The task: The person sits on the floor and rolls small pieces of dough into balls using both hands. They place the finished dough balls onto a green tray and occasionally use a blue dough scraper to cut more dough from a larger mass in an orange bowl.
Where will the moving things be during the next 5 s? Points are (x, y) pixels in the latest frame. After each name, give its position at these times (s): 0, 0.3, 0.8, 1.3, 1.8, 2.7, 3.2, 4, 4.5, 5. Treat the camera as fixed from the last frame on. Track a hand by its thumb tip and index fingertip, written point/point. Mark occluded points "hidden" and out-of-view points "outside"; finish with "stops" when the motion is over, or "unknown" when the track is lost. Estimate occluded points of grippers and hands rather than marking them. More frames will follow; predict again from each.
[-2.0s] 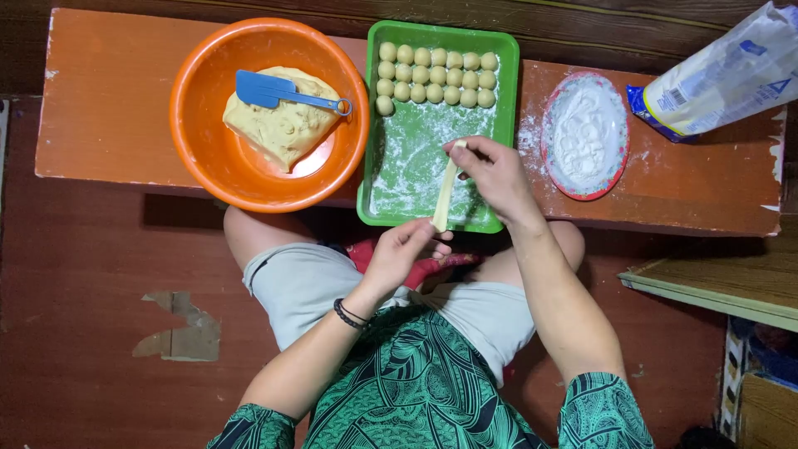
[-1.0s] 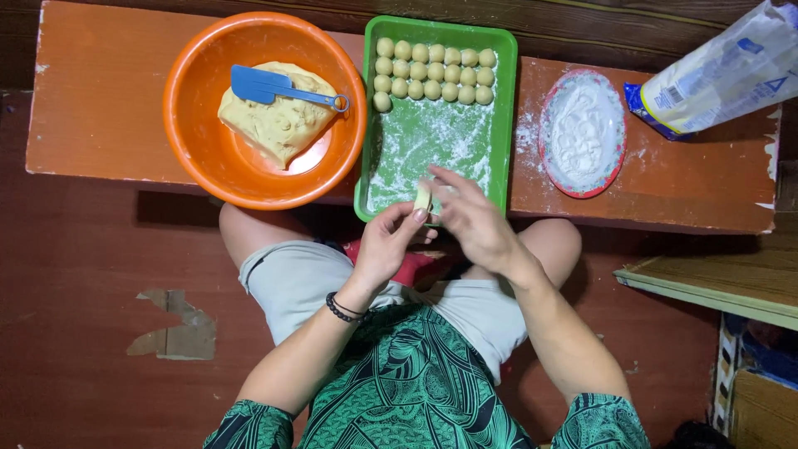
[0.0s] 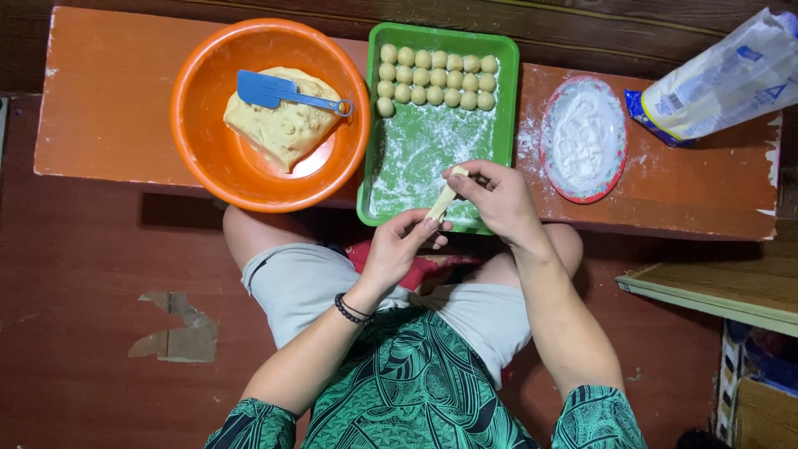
small piece of pale yellow dough: (445, 196) (444, 189) (444, 191) (433, 201) (431, 201) (440, 206) (440, 201) (440, 192) (425, 195) (428, 214)
left hand: (436, 220)/(442, 212) (432, 218)/(433, 204) (433, 224)/(434, 213) (433, 222)/(430, 210) (432, 220)/(431, 199) (436, 226)/(435, 209) (431, 221)/(438, 209) (429, 216)/(436, 210) (427, 209)/(431, 197) (428, 222)/(428, 206)
right hand: (447, 177)/(445, 171) (450, 171)/(447, 159) (449, 166)/(454, 154) (429, 198)/(440, 184) (433, 213)/(432, 199) (440, 209)/(441, 185) (447, 189)/(451, 168) (443, 168)/(449, 156) (430, 218)/(427, 205) (427, 230)/(425, 198)

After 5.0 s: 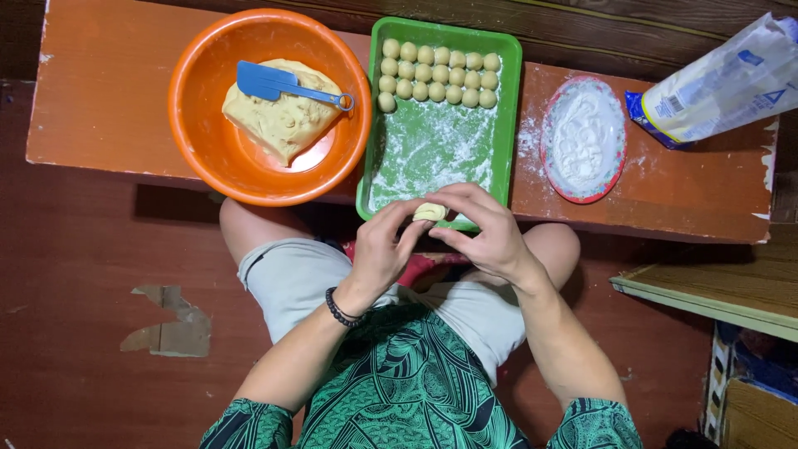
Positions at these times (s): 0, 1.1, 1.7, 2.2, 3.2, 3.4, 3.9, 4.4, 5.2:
small piece of pale yellow dough: (430, 212) (443, 197) (443, 191) (432, 201) (439, 212) (443, 209) (444, 212) (438, 202) (435, 178)
left hand: (430, 220)/(430, 203) (435, 215)/(440, 206) (430, 210)/(440, 208) (435, 212)/(434, 197) (433, 218)/(436, 199) (430, 217)/(431, 195) (436, 220)/(435, 202) (420, 206)/(421, 189) (429, 202)/(420, 181)
right hand: (428, 228)/(428, 195) (440, 188)/(435, 171) (444, 171)/(441, 155) (446, 201)/(443, 168) (445, 221)/(446, 201) (454, 215)/(453, 193) (441, 221)/(442, 197) (454, 209)/(449, 187) (442, 198)/(453, 181)

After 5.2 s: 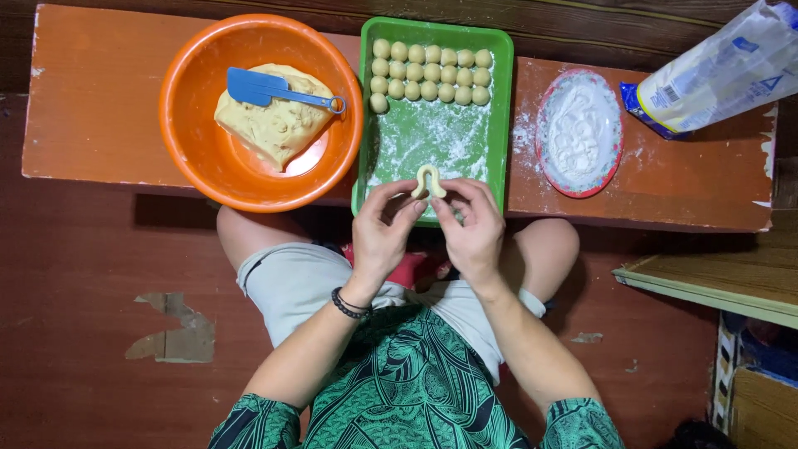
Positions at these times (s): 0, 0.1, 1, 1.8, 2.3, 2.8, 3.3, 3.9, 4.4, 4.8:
small piece of pale yellow dough: (428, 180) (429, 179) (419, 207) (283, 202) (197, 181) (384, 185) (417, 205) (407, 176) (412, 195) (413, 209)
left hand: (422, 204)/(412, 183) (420, 202)/(421, 180) (420, 217)/(420, 195) (252, 214)/(244, 191) (195, 215)/(162, 196) (378, 212)/(349, 158) (403, 207)/(408, 176) (397, 193)/(383, 175) (392, 207)/(378, 180) (411, 222)/(411, 198)
right hand: (435, 199)/(445, 181) (432, 196)/(444, 180) (433, 209)/(431, 186) (314, 200)/(309, 178) (243, 199)/(228, 163) (398, 196)/(400, 170) (437, 218)/(437, 194) (428, 196)/(434, 172) (420, 206)/(433, 170) (426, 215)/(427, 191)

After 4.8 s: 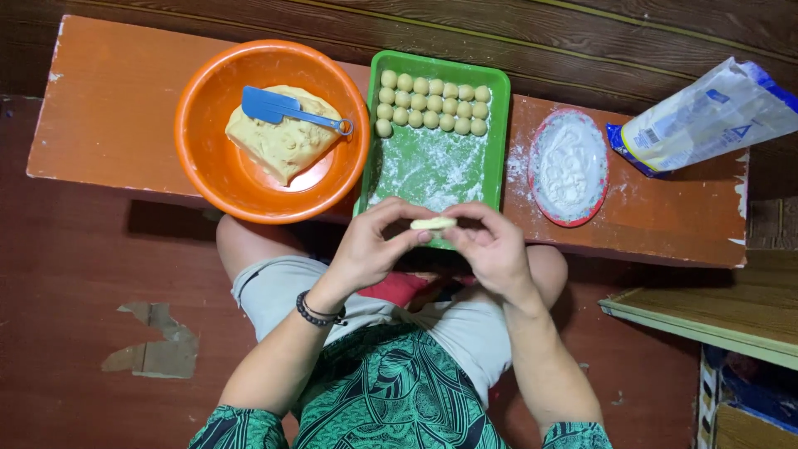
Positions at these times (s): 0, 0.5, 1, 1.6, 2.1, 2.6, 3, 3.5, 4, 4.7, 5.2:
small piece of pale yellow dough: (433, 223) (432, 213) (438, 190) (378, 217) (360, 218) (344, 220) (332, 221) (319, 229) hidden hidden hidden
left hand: (432, 234)/(432, 213) (410, 225)/(412, 203) (429, 245)/(428, 197) (369, 175)/(380, 158) (409, 221)/(431, 217) (405, 197)/(438, 184) (325, 190)/(335, 186) (316, 191)/(332, 164) (408, 216)/(448, 202) (435, 241)/(448, 240) (435, 268)/(464, 224)
right hand: (443, 229)/(445, 208) (457, 212)/(460, 194) (436, 220)/(453, 193) (395, 254)/(402, 216) (391, 228)/(402, 150) (364, 272)/(370, 204) (368, 184)/(368, 179) (298, 202)/(306, 139) (364, 281)/(381, 203) (413, 232)/(433, 170) (363, 279)/(376, 209)

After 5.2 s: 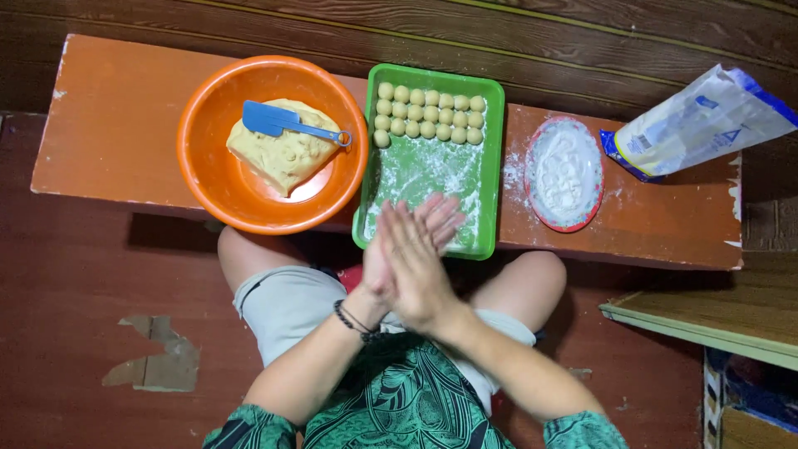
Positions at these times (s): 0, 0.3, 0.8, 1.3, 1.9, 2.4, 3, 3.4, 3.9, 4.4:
left hand: (435, 275)/(462, 231) (379, 194)/(424, 173) (402, 207)/(420, 218) (430, 235)/(441, 224) (419, 225)/(440, 225) (404, 203)/(426, 193) (408, 202)/(427, 204) (427, 252)/(444, 249) (377, 194)/(427, 184) (413, 231)/(431, 229)
right hand: (364, 287)/(376, 219) (355, 289)/(369, 219) (368, 290)/(381, 211) (424, 205)/(442, 149) (394, 225)/(402, 162) (398, 241)/(401, 189) (397, 246)/(403, 196) (420, 223)/(432, 165) (362, 274)/(369, 217) (420, 225)/(422, 170)

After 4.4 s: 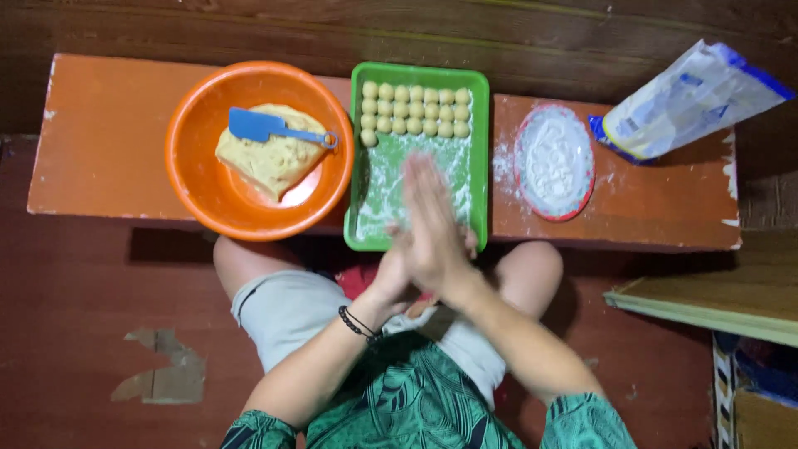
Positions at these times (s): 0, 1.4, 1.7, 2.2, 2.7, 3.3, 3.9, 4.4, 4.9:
left hand: (402, 228)/(420, 225) (416, 215)/(434, 207) (397, 205)/(425, 216) (406, 214)/(430, 219) (424, 231)/(436, 229) (416, 223)/(435, 213) (363, 185)/(406, 165) (384, 192)/(417, 186) (407, 206)/(432, 197)
right hand: (404, 220)/(401, 165) (443, 182)/(428, 154) (404, 246)/(401, 205) (402, 240)/(397, 211) (412, 241)/(404, 210) (407, 246)/(398, 214) (354, 283)/(349, 213) (377, 246)/(383, 179) (490, 174)/(461, 131)

